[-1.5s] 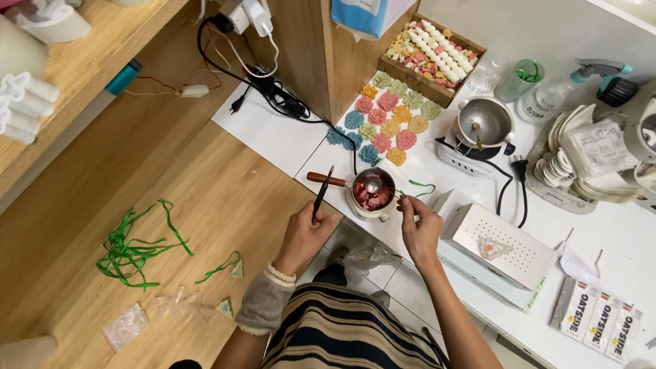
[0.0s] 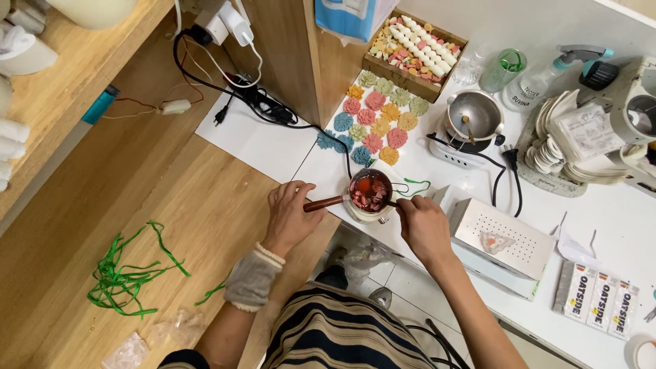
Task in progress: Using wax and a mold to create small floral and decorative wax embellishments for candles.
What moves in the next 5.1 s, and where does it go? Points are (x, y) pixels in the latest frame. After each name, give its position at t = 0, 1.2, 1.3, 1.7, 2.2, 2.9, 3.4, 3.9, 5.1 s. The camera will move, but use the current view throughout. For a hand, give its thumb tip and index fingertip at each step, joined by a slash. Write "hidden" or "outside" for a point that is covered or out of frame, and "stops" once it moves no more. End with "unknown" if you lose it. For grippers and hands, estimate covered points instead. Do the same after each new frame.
black tweezers: (395, 204) (386, 198) (388, 197) (390, 197) (390, 198) (386, 199) (388, 200) (393, 192) (390, 191)
right hand: (401, 208)/(402, 202) (396, 212)/(389, 203) (396, 213)/(392, 206) (398, 211)/(389, 201) (398, 212)/(390, 200) (392, 213)/(386, 201) (395, 214)/(388, 204) (400, 198)/(397, 191) (399, 194)/(400, 192)

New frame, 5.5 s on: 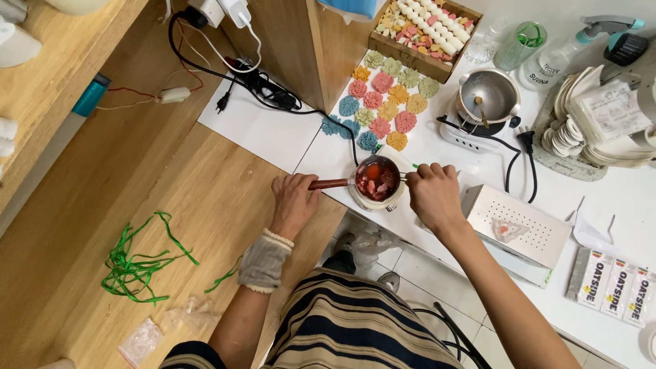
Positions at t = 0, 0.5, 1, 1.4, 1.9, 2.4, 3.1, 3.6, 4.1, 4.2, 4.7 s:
black tweezers: (404, 176) (429, 208) (442, 219) (424, 213) (429, 209) (413, 195) (390, 181) (381, 177) stops
small metal ladle with wire handle: (392, 175) (401, 195) (380, 172) (371, 168) (370, 167) (360, 173) (367, 168) (370, 171) stops
left hand: (318, 193)/(315, 179) (399, 187)/(409, 163) (380, 160)/(372, 155) (360, 177)/(357, 177) (363, 165)/(352, 168) (357, 163)/(349, 171) (362, 161)/(352, 171) (363, 163)/(351, 173) stops
right hand: (414, 187)/(412, 185) (439, 208)/(440, 208) (454, 222)/(451, 222) (436, 215)/(432, 212) (442, 213)/(437, 210) (423, 201)/(422, 195) (395, 190)/(387, 179) (388, 196)/(377, 178) (391, 190)/(387, 180) stops

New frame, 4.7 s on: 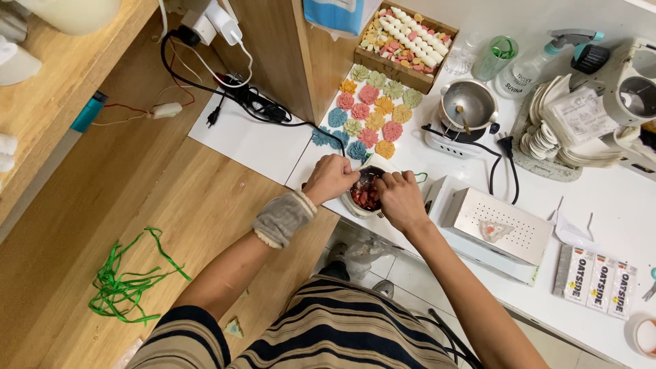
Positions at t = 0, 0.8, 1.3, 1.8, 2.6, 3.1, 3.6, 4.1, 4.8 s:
black tweezers: (376, 181) (387, 195) (375, 210) (418, 205) (495, 238) (502, 241) (498, 238) (496, 238) (511, 248)
small metal ladle with wire handle: (363, 180) (359, 184) (351, 188) (348, 181) stops
clear triangular mold: (494, 231) (494, 231) (494, 231) (494, 231) (479, 225) (479, 221) (480, 229) stops
left hand: (358, 173)/(344, 180) (352, 182)/(340, 189) (342, 179)/(329, 170) (319, 182)/(311, 175) (477, 240)/(467, 205) (473, 236)/(468, 210) (469, 239)/(476, 215) stops
right hand: (384, 199)/(379, 185) (397, 199)/(396, 199) (379, 214)/(379, 212) (432, 217)/(429, 213) (506, 252)/(506, 247) (512, 255)/(514, 251) (517, 248)/(515, 244) (511, 247)/(510, 243) (521, 261)/(524, 246)

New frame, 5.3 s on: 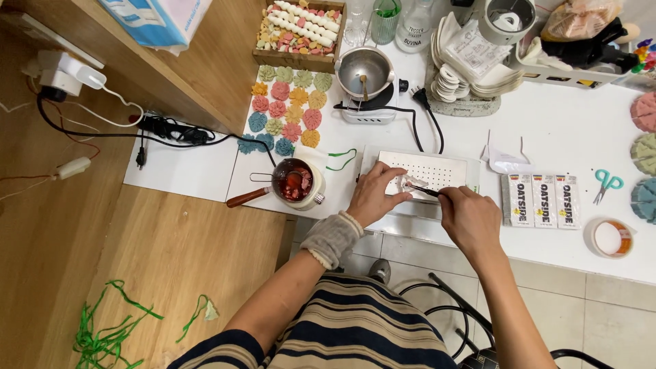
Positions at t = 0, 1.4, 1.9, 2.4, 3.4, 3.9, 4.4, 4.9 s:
black tweezers: (428, 192) (427, 187) (426, 185) (425, 185) (472, 216) (367, 224) (263, 335) outside
left hand: (409, 198)/(404, 173) (413, 198)/(406, 173) (413, 198)/(406, 173) (412, 198)/(405, 173) (410, 190)/(383, 146) (267, 304)/(265, 298) outside outside
right hand: (443, 197)/(443, 195) (440, 190)/(442, 191) (440, 188)/(439, 188) (439, 189)/(438, 189) (483, 224)/(483, 219) (379, 228)/(378, 224) (274, 337)/(272, 326) outside

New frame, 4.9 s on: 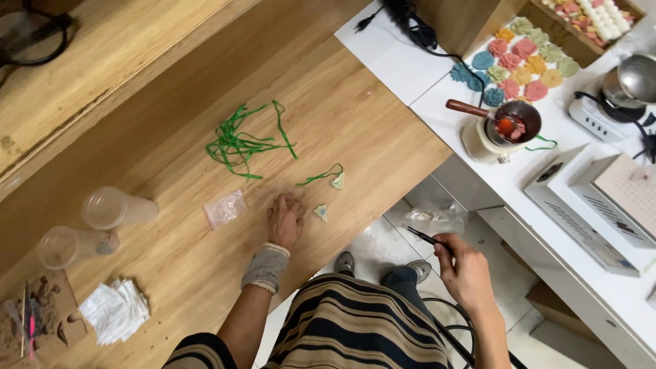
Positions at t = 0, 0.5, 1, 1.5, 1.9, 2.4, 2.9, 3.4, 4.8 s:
black tweezers: (425, 238) (429, 228) (537, 224) outside outside (607, 129) (526, 99) (567, 120) (612, 139)
small metal ladle with wire handle: (494, 115) (494, 115) (494, 115) (494, 115) (494, 115) (494, 115) (497, 126) (525, 133) (533, 138)
small saucepan with wooden handle: (516, 123) (516, 123) (516, 123) (516, 123) (516, 123) (522, 132) (514, 140) (525, 136) (562, 121)
clear triangular mold: (288, 202) (293, 198) (439, 169) outside outside outside stops
left hand: (302, 218)/(302, 205) (306, 211)/(302, 195) (436, 183)/(436, 143) outside (626, 191)/(615, 183) (495, 123)/(490, 96) (482, 121)/(478, 110) (482, 123)/(474, 119) (506, 172)/(505, 178)
right hand: (436, 246)/(437, 238) (439, 236)/(439, 228) (521, 224)/(531, 215) outside outside (598, 125)/(598, 115) (527, 114)/(527, 95) (568, 129)/(569, 126) (602, 132)/(588, 140)

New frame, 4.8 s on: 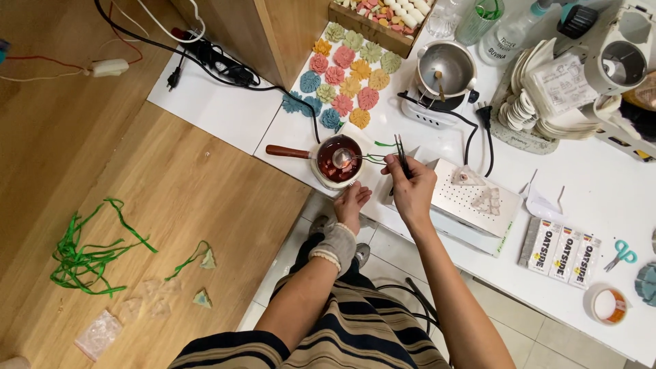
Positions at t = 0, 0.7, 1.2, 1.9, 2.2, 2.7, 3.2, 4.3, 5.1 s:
black tweezers: (402, 158) (408, 158) (587, 225) (556, 259) (551, 257) (585, 226) (395, 169) (236, 288) (306, 337)
small metal ladle with wire handle: (354, 158) (359, 161) (508, 193) (544, 211) (545, 208) (531, 182) (373, 158) outside outside
clear triangular mold: (161, 307) (161, 307) (161, 307) (161, 307) (161, 307) (161, 307) (161, 307) (161, 307) (189, 304)
left hand: (355, 183)/(360, 185) (358, 216)/(367, 219) (375, 196)/(380, 201) (388, 192)/(392, 195) (390, 192)/(393, 195) (370, 174)/(376, 176) (258, 165)/(274, 169) outside (199, 314)/(168, 301)
right hand: (389, 156)/(386, 162) (394, 156)/(387, 165) (555, 218)/(537, 221) (549, 244)/(539, 242) (545, 241)/(539, 240) (561, 215)/(541, 219) (387, 168)/(385, 174) (233, 300)/(235, 287) (297, 347)/(302, 333)

